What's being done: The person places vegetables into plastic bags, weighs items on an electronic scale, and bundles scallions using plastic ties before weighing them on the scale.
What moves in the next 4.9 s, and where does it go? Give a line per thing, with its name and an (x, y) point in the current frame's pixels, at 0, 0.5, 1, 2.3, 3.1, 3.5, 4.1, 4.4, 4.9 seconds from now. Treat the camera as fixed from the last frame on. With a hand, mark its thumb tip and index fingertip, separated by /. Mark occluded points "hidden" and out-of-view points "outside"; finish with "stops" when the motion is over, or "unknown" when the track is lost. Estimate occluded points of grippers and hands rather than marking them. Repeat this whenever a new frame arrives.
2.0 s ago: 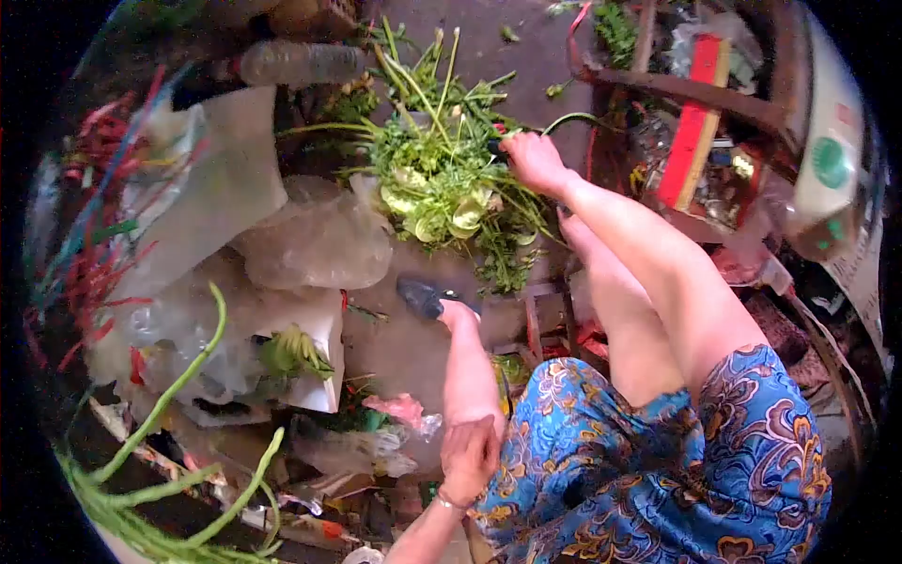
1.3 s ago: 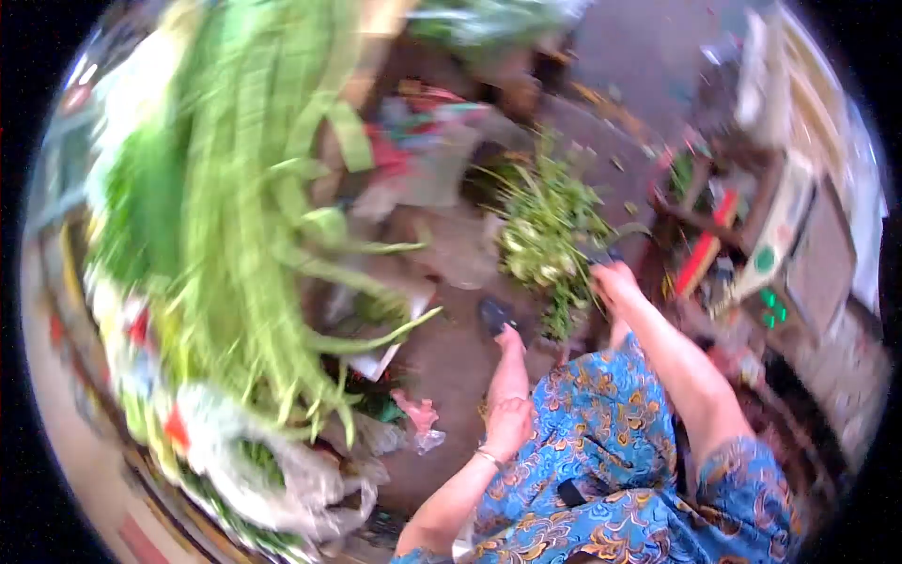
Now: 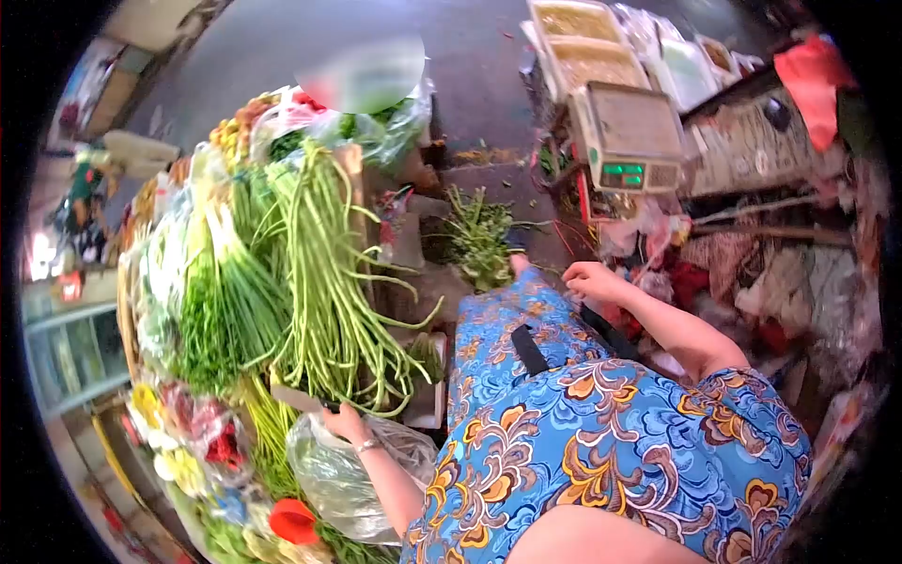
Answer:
pink plastic bag: hidden hidden hidden (665, 26) outside outside outside outside (196, 27)
left hand: (341, 403)/(324, 398) (409, 350)/(388, 322) (495, 208)/(491, 190) outside outside outside outside outside (190, 30)/(194, 32)
right hand: (569, 285)/(565, 281) (580, 260)/(577, 257) (790, 79)/(794, 85) (652, 15)/(642, 19) outside outside outside outside (196, 23)/(195, 29)

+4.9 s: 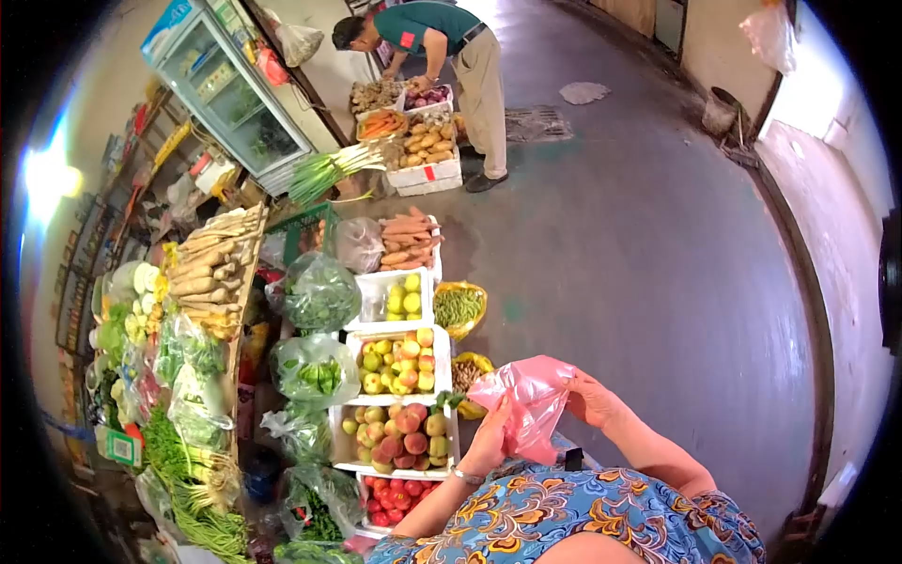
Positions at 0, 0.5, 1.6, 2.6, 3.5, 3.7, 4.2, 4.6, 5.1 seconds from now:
pink plastic bag: (527, 403) (482, 231) (424, 108) (382, 122) (394, 111) stops
left hand: (508, 401)/(520, 390) (459, 221)/(471, 221) (414, 115)/(416, 117) (355, 117)/(358, 118) (373, 129)/(372, 127) (373, 127)/(374, 126) (369, 115)/(373, 115) (362, 106)/(367, 109) (372, 110)/(374, 111)
right hand: (561, 379)/(550, 369) (524, 219)/(522, 222) (418, 123)/(423, 123) (409, 123)/(404, 120) (409, 96)/(406, 99) (412, 101)/(409, 103) (418, 104)/(417, 104) stops

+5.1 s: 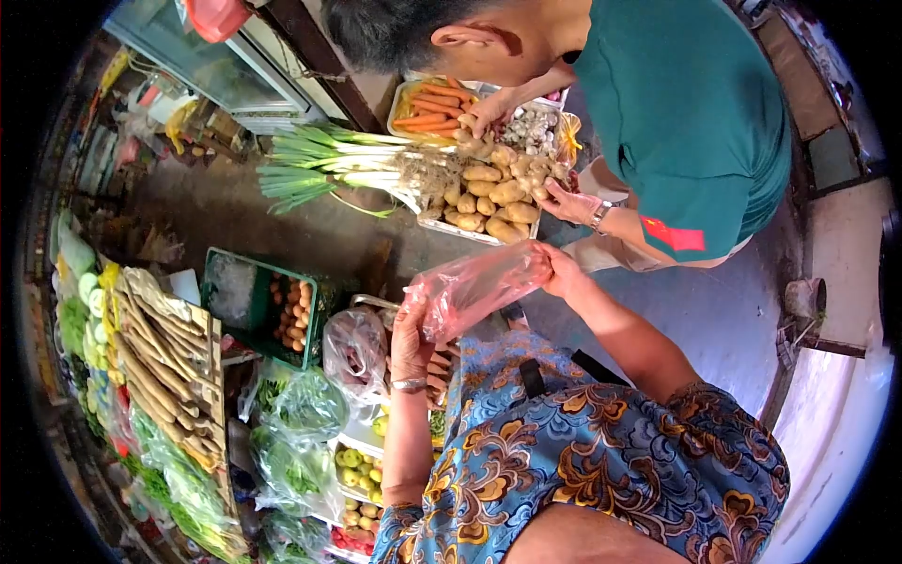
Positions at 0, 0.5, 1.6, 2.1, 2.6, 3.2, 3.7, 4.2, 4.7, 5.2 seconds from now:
pink plastic bag: (476, 289) (484, 289) (501, 295) (504, 298) (474, 276) (514, 261) (531, 340) (537, 394) (525, 502) outside
knobby ginger root: (534, 173) (534, 173) (534, 173) (534, 173) (534, 173) (534, 173) (534, 173) (524, 385) (521, 500) hidden
left hand: (424, 297)/(427, 284) (431, 298)/(435, 288) (458, 309)/(463, 303) (456, 311)/(462, 304) (437, 261)/(447, 255) (464, 274)/(474, 271) (483, 359)/(495, 355) (532, 425)/(529, 422) (542, 507)/(542, 497) outside
right hand: (537, 242)/(530, 245) (544, 246)/(534, 248) (549, 249)/(543, 253) (550, 247)/(543, 250) (533, 236)/(512, 241) (561, 243)/(525, 256) (602, 284)/(586, 281) (556, 364)/(557, 364) (529, 502)/(532, 500) outside

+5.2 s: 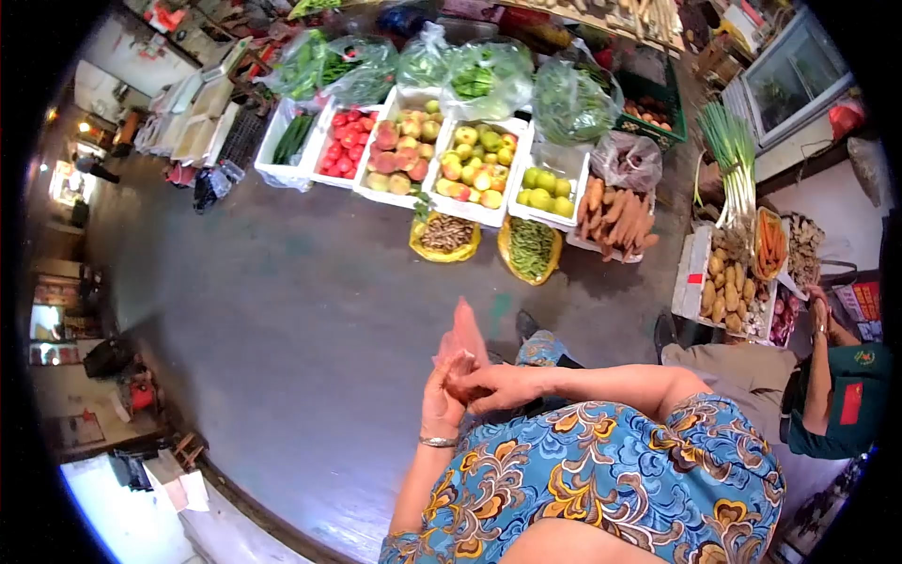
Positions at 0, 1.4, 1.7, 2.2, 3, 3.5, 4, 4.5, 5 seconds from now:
pink plastic bag: (462, 345) (288, 357) (227, 286) (192, 220) (188, 72) (213, 60) (209, 69) hidden hidden
knobby ginger root: hidden hidden hidden hidden (185, 64) (215, 49) (217, 50) hidden hidden
left hand: (441, 359)/(459, 353) (243, 340)/(246, 342) (185, 267)/(186, 268) (154, 192)/(156, 193) (166, 62)/(168, 63) (195, 47)/(195, 50) (218, 27)/(218, 27) (240, 22)/(241, 25) outside
right hand: (474, 406)/(456, 386) (315, 216)/(318, 220) (329, 182)/(332, 182) (237, 138)/(240, 139) (250, 120)/(252, 122) outside (303, 0)/outside stops

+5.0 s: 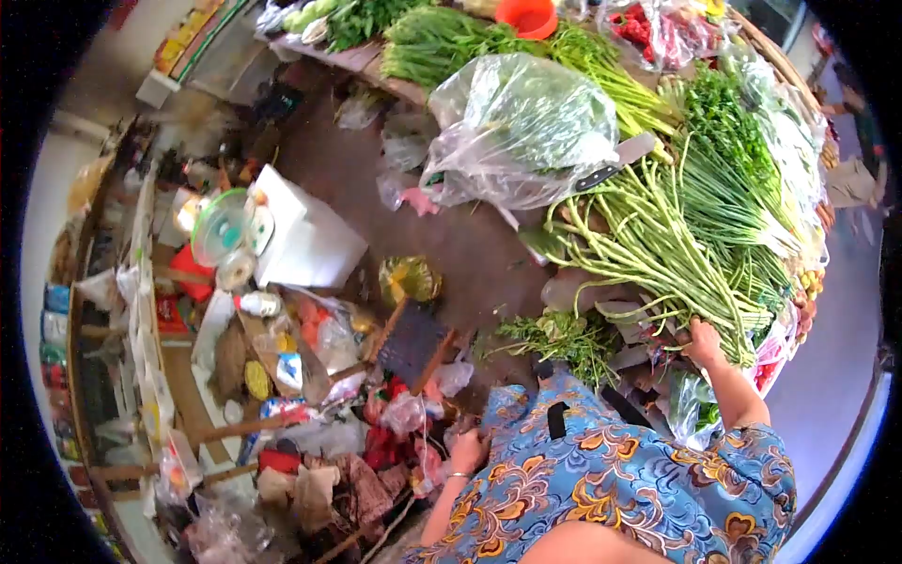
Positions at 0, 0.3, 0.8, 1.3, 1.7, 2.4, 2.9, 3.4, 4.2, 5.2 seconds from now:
left hand: (489, 436)/(481, 437) (460, 378)/(456, 381) (434, 289)/(435, 287) (456, 326)/(455, 328) (446, 364)/(445, 366) (457, 365)/(454, 360) (465, 375)/(466, 373) (454, 363)/(454, 361) (458, 432)/(460, 442) (461, 428)/(467, 434)
right hand: (685, 352)/(694, 328) (690, 346)/(697, 330) (517, 371)/(525, 368) (472, 371)/(480, 364) (452, 376)/(457, 366) (509, 348)/(514, 343) (501, 360)/(506, 357) (477, 411)/(482, 412) (456, 495)/(457, 508) (455, 488)/(458, 507)

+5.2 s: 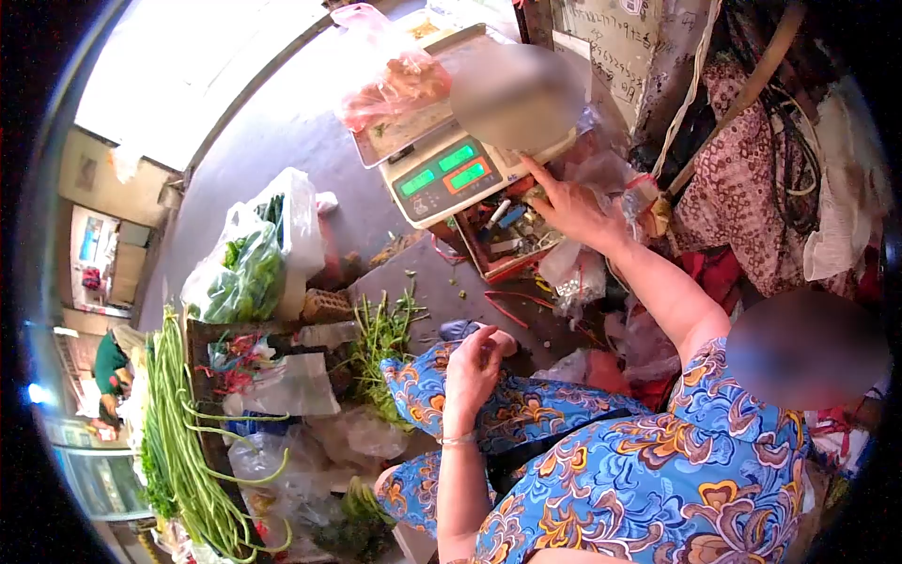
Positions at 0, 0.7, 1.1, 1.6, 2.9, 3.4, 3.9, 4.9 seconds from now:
left hand: (500, 350)/(495, 332) (495, 348)/(492, 327) (496, 345)/(492, 328) (497, 343)/(493, 328) (500, 327)/(496, 313) stops
right hand: (538, 205)/(530, 155) (537, 202)/(529, 151) (536, 202)/(527, 151) (512, 157)/(501, 123) (549, 142)/(541, 115) (533, 141)/(526, 116) (531, 167)/(520, 136) (537, 185)/(526, 153)

